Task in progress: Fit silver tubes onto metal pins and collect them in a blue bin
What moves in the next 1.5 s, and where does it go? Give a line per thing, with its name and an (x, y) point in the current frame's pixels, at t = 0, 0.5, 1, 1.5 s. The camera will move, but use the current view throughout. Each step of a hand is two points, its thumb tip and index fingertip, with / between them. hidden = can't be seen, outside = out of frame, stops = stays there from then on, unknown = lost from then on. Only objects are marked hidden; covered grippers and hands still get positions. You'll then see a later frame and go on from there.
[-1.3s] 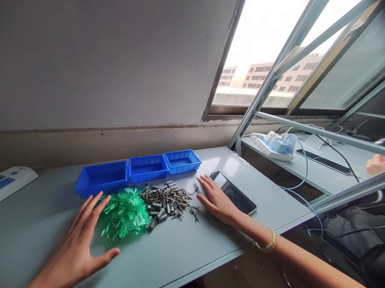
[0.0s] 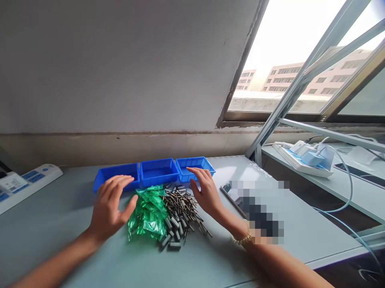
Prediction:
left hand: (135, 194)/(136, 178) (141, 184)/(147, 175) (132, 189)/(137, 176) (127, 188)/(131, 177)
right hand: (191, 180)/(183, 169) (187, 178)/(177, 168) (274, 213)/(267, 199) (267, 220)/(267, 203)

